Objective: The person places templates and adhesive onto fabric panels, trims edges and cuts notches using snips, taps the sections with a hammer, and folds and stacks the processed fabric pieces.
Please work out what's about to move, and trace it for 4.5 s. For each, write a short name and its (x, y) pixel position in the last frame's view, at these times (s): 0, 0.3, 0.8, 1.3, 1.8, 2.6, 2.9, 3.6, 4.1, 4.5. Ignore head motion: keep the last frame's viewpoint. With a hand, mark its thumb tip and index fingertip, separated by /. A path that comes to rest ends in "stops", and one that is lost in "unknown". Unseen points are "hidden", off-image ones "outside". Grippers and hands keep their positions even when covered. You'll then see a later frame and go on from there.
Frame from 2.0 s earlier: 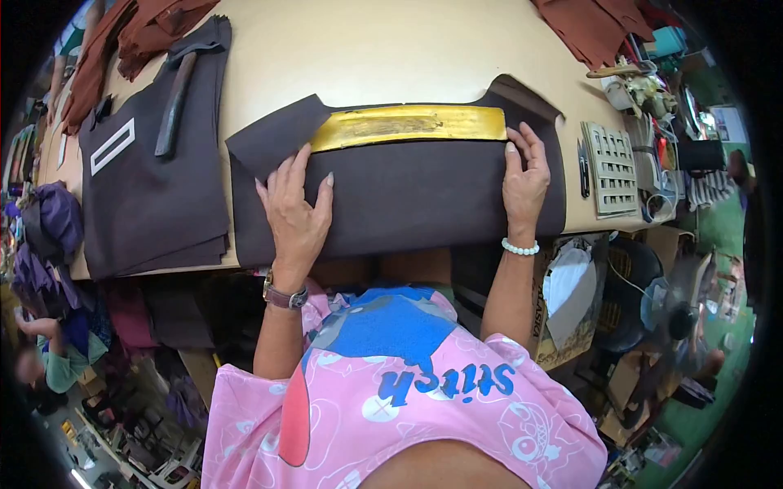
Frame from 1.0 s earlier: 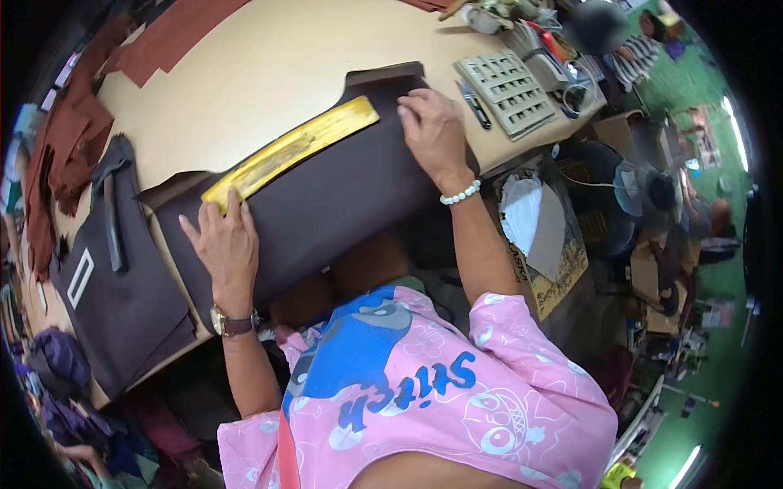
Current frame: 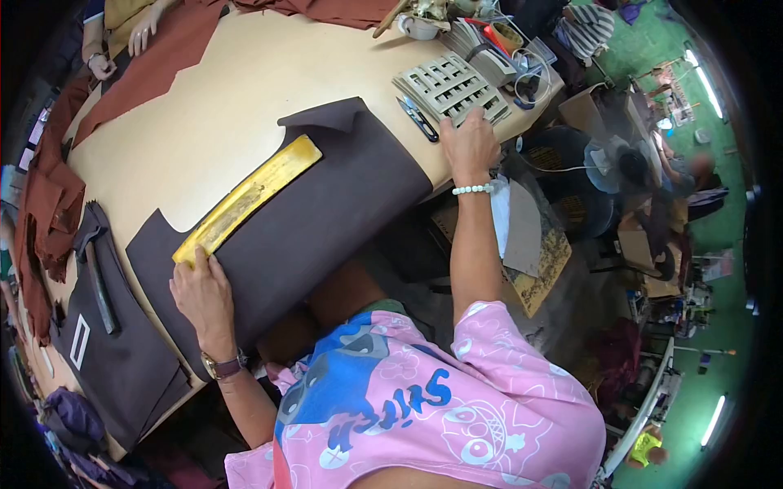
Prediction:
yellow strip template: (247, 198) (244, 200) (240, 202) (229, 212) (225, 220) stops
white rectangular frame: (480, 100) (467, 95) (509, 96) (278, 212) (252, 234) stops
left hand: (208, 257)/(197, 246) (210, 260)/(197, 248) (208, 258)/(196, 247) (189, 258)/(190, 250) (209, 269)/(190, 251) (208, 269)/(188, 252) (208, 269)/(188, 253) (218, 285)/(214, 264) (219, 290)/(216, 265) (222, 292)/(215, 261)
right hand: (451, 118)/(470, 122) (455, 124)/(463, 121) (496, 128)/(509, 114) (323, 177)/(318, 149) (290, 190)/(291, 161) (294, 190)/(301, 161) (294, 189)/(302, 162) (227, 267)/(210, 252) (284, 217)/(264, 198) (243, 270)/(229, 244)

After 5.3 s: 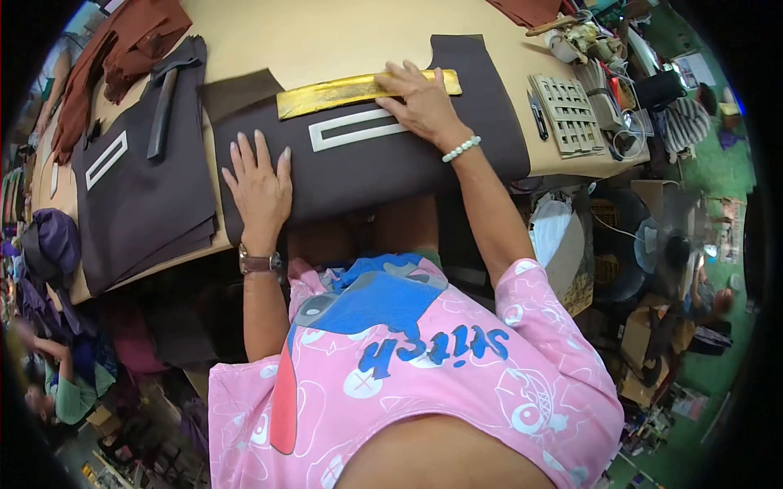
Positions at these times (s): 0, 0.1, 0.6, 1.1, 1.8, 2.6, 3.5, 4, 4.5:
yellow strip template: (367, 88) (387, 82) (499, 43) (505, 54) stops
dark brown fabric panel: (371, 155) (371, 155) (365, 151) (259, 157) (136, 192) stops
white rectangular frame: (363, 126) (363, 126) (363, 126) (244, 112) (113, 152) (106, 155) stops
hammer: (161, 108) (161, 108) (161, 108) (161, 108) hidden hidden (205, 40) (140, 188) (155, 142)
left hand: (285, 154)/(256, 133) (288, 155)/(257, 133) (265, 151)/(238, 132) (134, 175)/(116, 161) (76, 182)/(54, 182) (120, 136)/(102, 130) (132, 137)/(115, 130) (132, 139)/(116, 128) (178, 178)/(152, 153)
right hand: (382, 100)/(384, 73) (395, 99)/(402, 82) (484, 81)/(502, 81) (401, 27)/(408, 33) (173, 80)/(188, 43) (191, 68)/(186, 68) (197, 36)/(215, 14) (130, 187)/(130, 162) (141, 135)/(152, 109)

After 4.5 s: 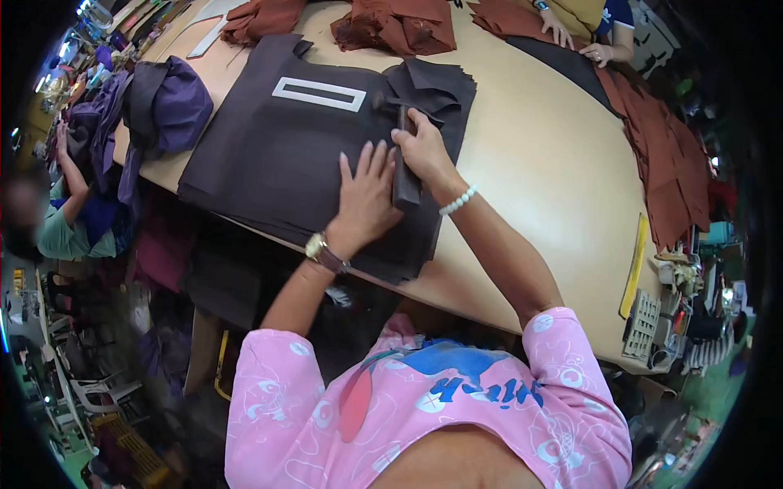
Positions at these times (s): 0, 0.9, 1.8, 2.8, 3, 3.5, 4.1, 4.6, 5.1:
hammer: (405, 149) (418, 118) stops
dark brown fabric panel: hidden hidden (220, 289) (275, 337) (380, 346) (564, 152) (579, 222) (561, 251) (523, 224)
left hand: (397, 199)/(391, 154) (329, 211)/(299, 190) (251, 290)/(250, 286) (317, 247)/(314, 236) (508, 267)/(512, 240) (575, 46)/(587, 43) (540, 264)/(544, 247) (563, 207)/(541, 187) (505, 199)/(504, 153)
right hand: (396, 129)/(411, 111) (382, 194)/(390, 153) (424, 272)/(434, 247) (387, 278)/(397, 225) (488, 264)/(486, 226) (682, 173)/(678, 156) (625, 316)/(626, 300) (654, 259)/(640, 238) (585, 216)/(597, 217)

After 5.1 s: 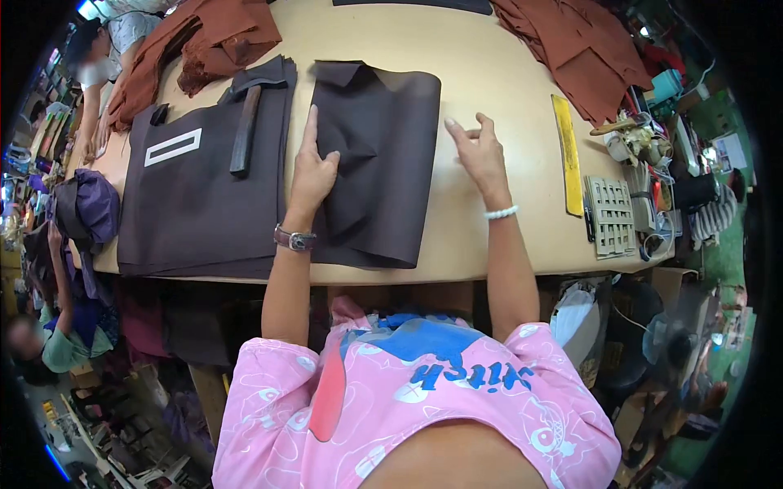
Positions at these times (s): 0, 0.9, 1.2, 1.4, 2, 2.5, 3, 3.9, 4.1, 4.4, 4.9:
dark brown fabric panel: (373, 165) (440, 173) (428, 168) (423, 175) (423, 202) (423, 204) (421, 206) (421, 206) (426, 197) (428, 186) (429, 181)
left hand: (337, 152)/(317, 110) (397, 165)/(397, 138) (375, 174)/(374, 149) (373, 180)/(370, 155) (369, 203)/(367, 176) (369, 208)/(367, 181) (367, 209)/(364, 183) (496, 252)/(491, 221) (499, 267)/(488, 211) stops
right hand: (441, 122)/(471, 117) (495, 147)/(517, 128) (475, 131)/(493, 106) (473, 141)/(495, 114) (476, 173)/(506, 143) (473, 175)/(504, 144) (472, 175)/(504, 145) (475, 176)/(501, 145) (509, 210)/(518, 185) (507, 240)/(501, 211) (494, 123)/(495, 99)

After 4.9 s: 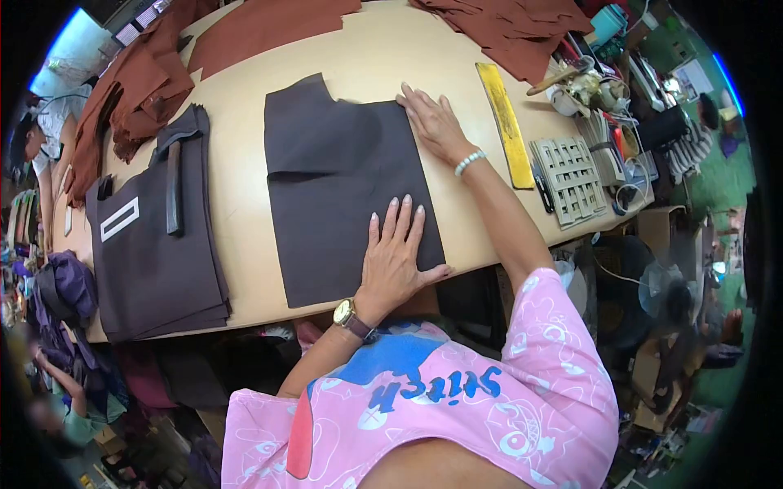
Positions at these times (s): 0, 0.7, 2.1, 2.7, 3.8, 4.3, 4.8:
dark brown fabric panel: (346, 196) (347, 227) (365, 242) (367, 243) (366, 243) (350, 246) (345, 232)
small black thread snips: (542, 191) hidden (434, 156) (432, 157) (492, 175) (540, 198) (544, 209)
left hand: (445, 267)/(417, 209) (405, 168)/(402, 150) (414, 150)/(411, 122) (415, 153)/(411, 120) (410, 154)/(403, 123) (292, 262)/(265, 249) (279, 279)/(265, 262)
right hand: (408, 113)/(404, 87) (519, 182)/(536, 169) (439, 157)/(438, 143) (437, 159)/(439, 141) (494, 182)/(508, 169) (532, 192)/(556, 178) (313, 276)/(310, 253)

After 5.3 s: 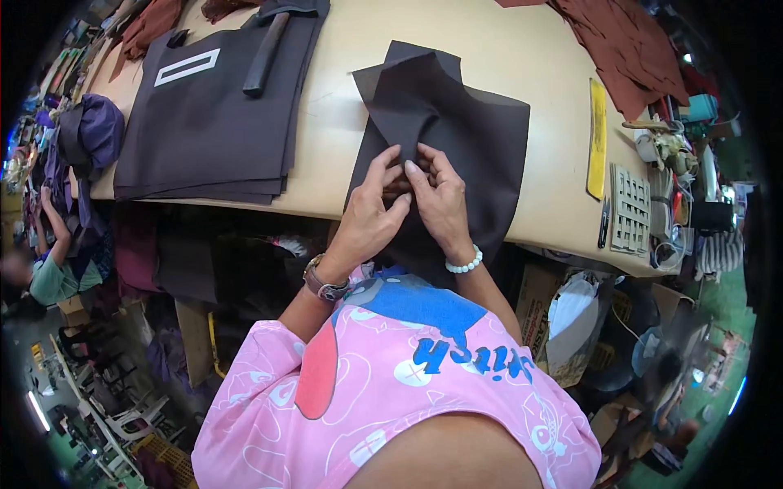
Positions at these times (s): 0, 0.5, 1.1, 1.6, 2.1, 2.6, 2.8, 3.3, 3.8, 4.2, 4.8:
yellow strip template: (597, 138) (597, 138) (597, 138) (597, 138) (597, 138) (597, 138) (602, 103) (617, 43) (484, 126) (481, 125) (468, 109)
dark brown fabric panel: (440, 153) (447, 153) (440, 166) (460, 167) (453, 161) stops
left hand: (405, 197)/(398, 147) (399, 154)/(396, 115) (376, 173)/(362, 123) (425, 173)/(404, 122) unknown
right hand: (409, 166)/(415, 147) (438, 158)/(434, 139) (578, 173)/(583, 161) (531, 162)/(545, 141) (570, 230)/(594, 230) (574, 120)/(587, 109) (595, 118)/(608, 110) (616, 67)/(638, 47) (524, 154)/(545, 127) (552, 156)/(570, 147) (551, 144)/(562, 130)

